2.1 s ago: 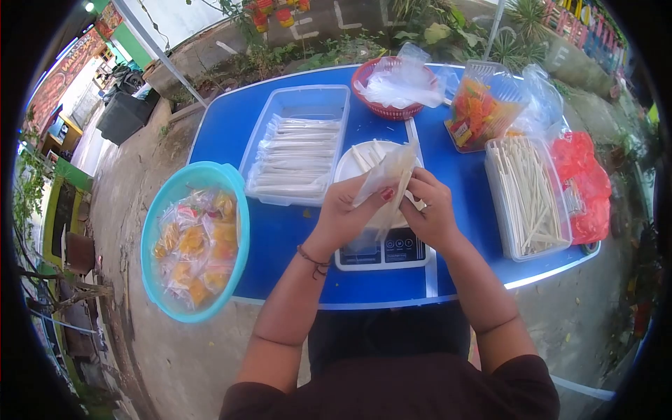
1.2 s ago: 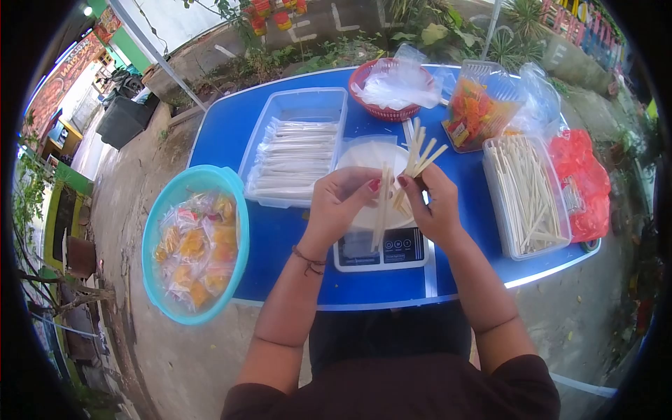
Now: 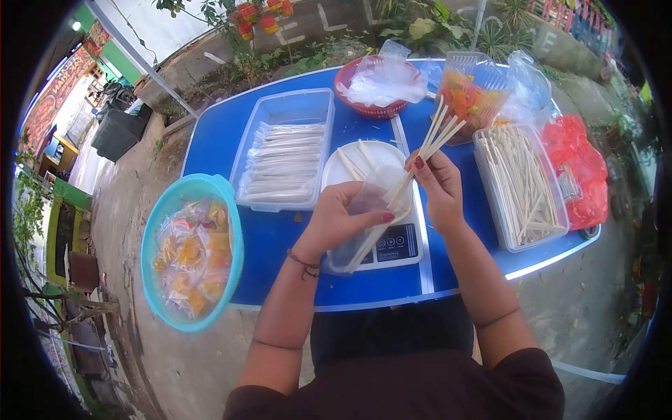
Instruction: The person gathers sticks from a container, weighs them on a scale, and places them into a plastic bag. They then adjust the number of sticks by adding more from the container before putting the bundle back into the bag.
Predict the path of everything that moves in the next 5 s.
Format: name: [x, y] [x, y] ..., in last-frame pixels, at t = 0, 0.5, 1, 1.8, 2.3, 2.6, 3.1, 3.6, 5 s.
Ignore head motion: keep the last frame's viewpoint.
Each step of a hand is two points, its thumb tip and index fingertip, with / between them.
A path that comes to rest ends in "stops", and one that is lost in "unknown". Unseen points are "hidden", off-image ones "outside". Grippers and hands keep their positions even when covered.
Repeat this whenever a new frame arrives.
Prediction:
clear plastic bag: [368, 218] [369, 217] [366, 218] [350, 195] [346, 193] [348, 193] [350, 199] [356, 208] [361, 210]
bundle of pale sticks: [425, 152] [414, 172] [394, 197] [360, 195] [356, 193] [358, 193] [361, 205] [364, 212] [370, 216]
bundle of pale sticks: [361, 166] [361, 166] [361, 166] [361, 166] [371, 184] [374, 179] [376, 161] [361, 172] [366, 165]
left hand: [389, 219]/[383, 200] [380, 199]/[384, 196] [380, 202]/[383, 195] [348, 170]/[354, 164] [340, 166]/[344, 159] [344, 166]/[349, 160] [349, 169]/[359, 161] [356, 173]/[363, 170] [362, 179]/[369, 175]
right hand: [418, 162]/[407, 163] [422, 150]/[422, 129] [415, 155]/[420, 126] [391, 182]/[395, 167] [383, 194]/[388, 187] [391, 188]/[398, 189] [393, 182]/[399, 180] [383, 195]/[390, 174] [386, 188]/[388, 182]

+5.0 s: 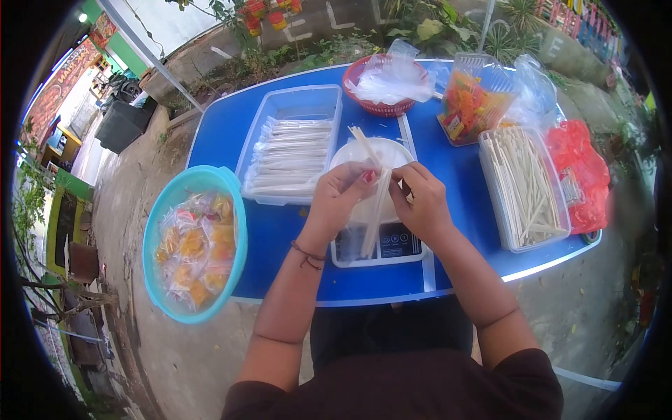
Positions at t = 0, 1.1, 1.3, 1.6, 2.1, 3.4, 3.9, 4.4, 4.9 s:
clear plastic bag: [368, 206] [375, 206] [374, 207] [369, 209] [370, 222] [373, 220] [374, 208] [360, 193] [362, 194]
bundle of pale sticks: [376, 212] [383, 220] [384, 220] [380, 217] [378, 235] [381, 229] [383, 213] [370, 198] [370, 198]
bundle of pale sticks: [376, 160] [395, 161] [398, 162] [426, 149] [460, 142] [414, 175] hidden hidden hidden
left hand: [369, 174]/[376, 171] [378, 190]/[383, 187] [380, 191]/[385, 189] [380, 186]/[382, 180] [394, 211]/[391, 196] [389, 198]/[394, 193] [380, 187]/[386, 183] [358, 164]/[369, 163] [359, 166]/[368, 165]
right hand: [393, 184]/[394, 178] [399, 178]/[400, 171] [401, 179]/[402, 172] [415, 159]/[417, 159] [462, 140]/[453, 139] [423, 151]/[427, 124] [411, 162]/[402, 150] [399, 186]/[403, 186] [394, 191]/[398, 188]

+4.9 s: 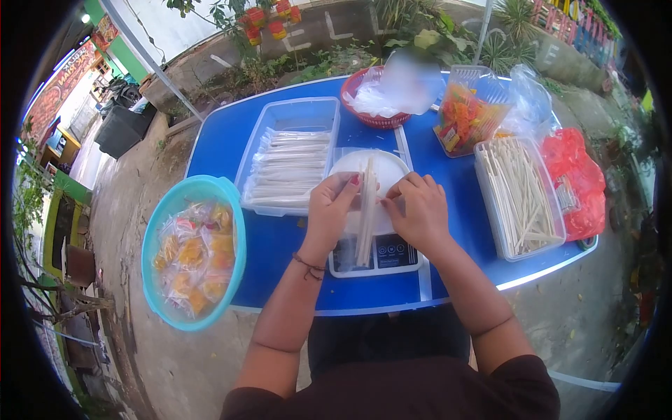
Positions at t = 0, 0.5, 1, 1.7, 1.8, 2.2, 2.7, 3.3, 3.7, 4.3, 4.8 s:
clear plastic bag: [359, 206] [358, 209] [366, 222] [372, 224] [371, 224] [371, 226] [371, 224] [368, 222] [364, 221] [366, 217] [358, 185]
bundle of pale sticks: [368, 210] [369, 213] [378, 230] [381, 231] [381, 231] [381, 234] [380, 232] [376, 229] [371, 226] [376, 223] [372, 191]
single pale stick: [384, 199] [389, 186] [444, 143] [444, 155] [439, 153] [445, 155] [408, 171] hidden hidden hidden hidden
left hand: [356, 178]/[365, 177] [359, 180]/[368, 179] [380, 204]/[383, 195] [385, 210]/[388, 201] [384, 209]/[387, 200] [388, 213]/[387, 202] [379, 200]/[389, 202] [370, 191]/[383, 194] [365, 186]/[380, 192] [379, 203]/[381, 197] [363, 188]/[362, 178]
right hand: [390, 202]/[395, 200] [399, 189]/[399, 184] [430, 160]/[431, 154] [413, 170]/[415, 156] [414, 168]/[418, 151] [425, 164]/[434, 147] [410, 170]/[412, 150] [393, 192]/[395, 182] [392, 194]/[395, 186] [399, 188]/[400, 186] [380, 205]/[390, 171]

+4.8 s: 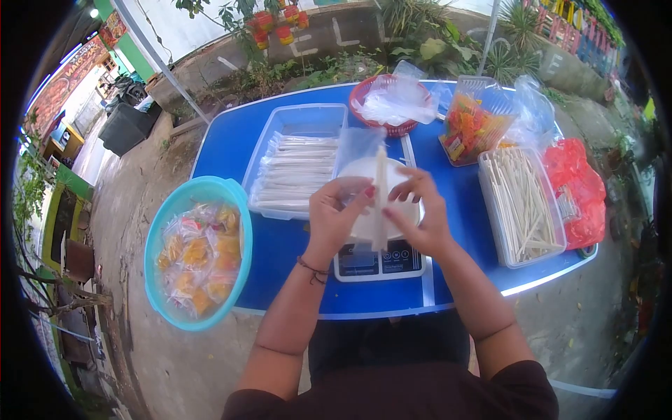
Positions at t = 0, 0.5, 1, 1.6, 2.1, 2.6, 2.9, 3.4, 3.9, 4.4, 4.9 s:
clear plastic bag: [366, 191] [349, 179] [344, 183] [372, 193] [385, 193] [345, 171] [349, 173] [371, 174] [375, 175] [353, 168] [337, 182]
bundle of pale sticks: [380, 197] [368, 184] [360, 179] [391, 198] [401, 207] [366, 177] [369, 175] [387, 184] [392, 185] [373, 176] [354, 170]
left hand: [372, 194]/[370, 184] [357, 183]/[354, 171] [348, 179]/[345, 170] [376, 204]/[380, 193] [387, 215]/[390, 205] [356, 185]/[354, 175] [361, 188]/[359, 175] [372, 195]/[374, 185] [378, 198]/[379, 187] [364, 186]/[363, 175] [349, 180]/[345, 169]
right hand: [388, 211]/[398, 178] [377, 225]/[385, 218] [382, 218]/[386, 212] [395, 197]/[397, 189] [428, 132]/[419, 126] [369, 227]/[379, 208] [384, 209]/[387, 190] [383, 201]/[403, 150] [389, 191]/[401, 143] [417, 197]/[411, 157] [390, 198]/[393, 182]

